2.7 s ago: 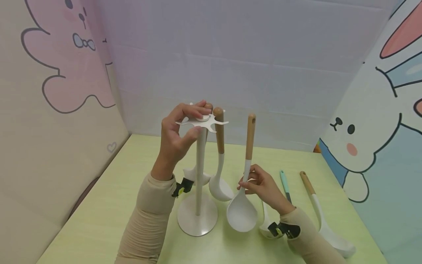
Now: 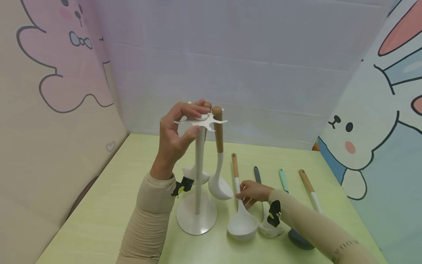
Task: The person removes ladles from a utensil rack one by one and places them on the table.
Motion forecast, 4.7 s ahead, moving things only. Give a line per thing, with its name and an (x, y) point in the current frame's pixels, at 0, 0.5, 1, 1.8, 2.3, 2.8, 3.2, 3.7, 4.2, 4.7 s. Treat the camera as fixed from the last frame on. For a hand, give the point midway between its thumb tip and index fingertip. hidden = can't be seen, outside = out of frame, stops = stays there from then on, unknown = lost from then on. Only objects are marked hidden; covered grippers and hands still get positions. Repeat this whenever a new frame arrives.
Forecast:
white utensil rack with rotating hook top: (202, 121) (202, 120) (201, 121) (201, 121) (200, 121) (198, 120) (196, 118) (195, 117) (194, 115) (194, 114)
left hand: (198, 122) (198, 123) (197, 123) (193, 123) (191, 122) (188, 119) (185, 118) (183, 116) (182, 113) (176, 97)
right hand: (236, 196) (235, 200) (235, 200) (236, 200) (237, 199) (237, 200) (236, 200) (236, 200) (237, 195) (237, 151)

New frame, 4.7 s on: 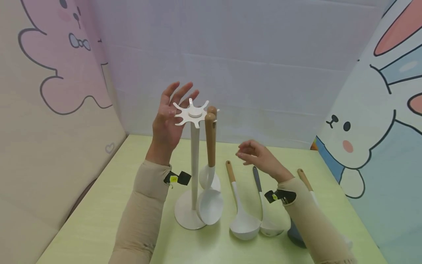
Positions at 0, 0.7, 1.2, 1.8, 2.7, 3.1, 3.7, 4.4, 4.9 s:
left hand: (177, 98) (163, 107) (185, 144) (204, 154) (209, 157) stops
right hand: (237, 152) (217, 103) (206, 103) (212, 107) (216, 108) (218, 109) stops

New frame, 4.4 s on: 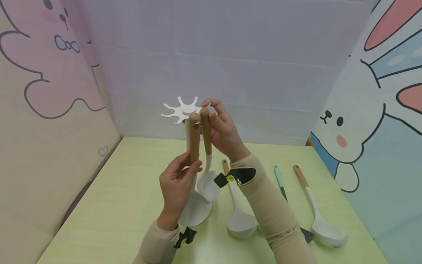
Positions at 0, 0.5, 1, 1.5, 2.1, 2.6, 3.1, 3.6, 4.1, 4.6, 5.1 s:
white ladle with wooden handle: (194, 169) (194, 169) (195, 170) (188, 170) (175, 170) (158, 168) (151, 167) (153, 169) (154, 172) (156, 174) (158, 177)
left hand: (197, 157) (197, 158) (197, 158) (191, 158) (177, 158) (157, 153) (150, 151) (152, 152) (154, 153) (158, 156) (159, 159)

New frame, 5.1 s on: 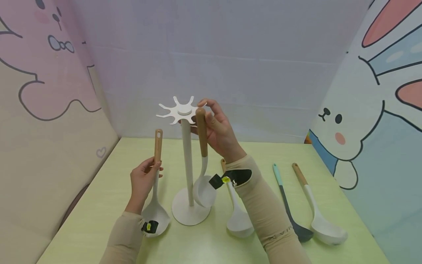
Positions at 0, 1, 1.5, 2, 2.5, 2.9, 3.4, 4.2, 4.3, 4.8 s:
white ladle with wooden handle: (156, 178) (159, 179) (160, 180) (160, 182) (160, 183) (161, 184) stops
left hand: (158, 160) (162, 159) (162, 160) (164, 163) (164, 166) (164, 168) (164, 171) stops

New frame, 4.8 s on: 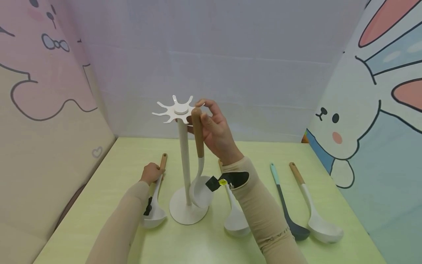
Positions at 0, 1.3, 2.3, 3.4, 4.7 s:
white utensil rack with rotating hook top: (181, 111) (180, 111) (184, 109) (191, 109) (194, 108)
left hand: (162, 173) (162, 138) (179, 147) (201, 157) (199, 166)
right hand: (200, 111) (200, 110) (201, 113) (203, 119) (201, 119)

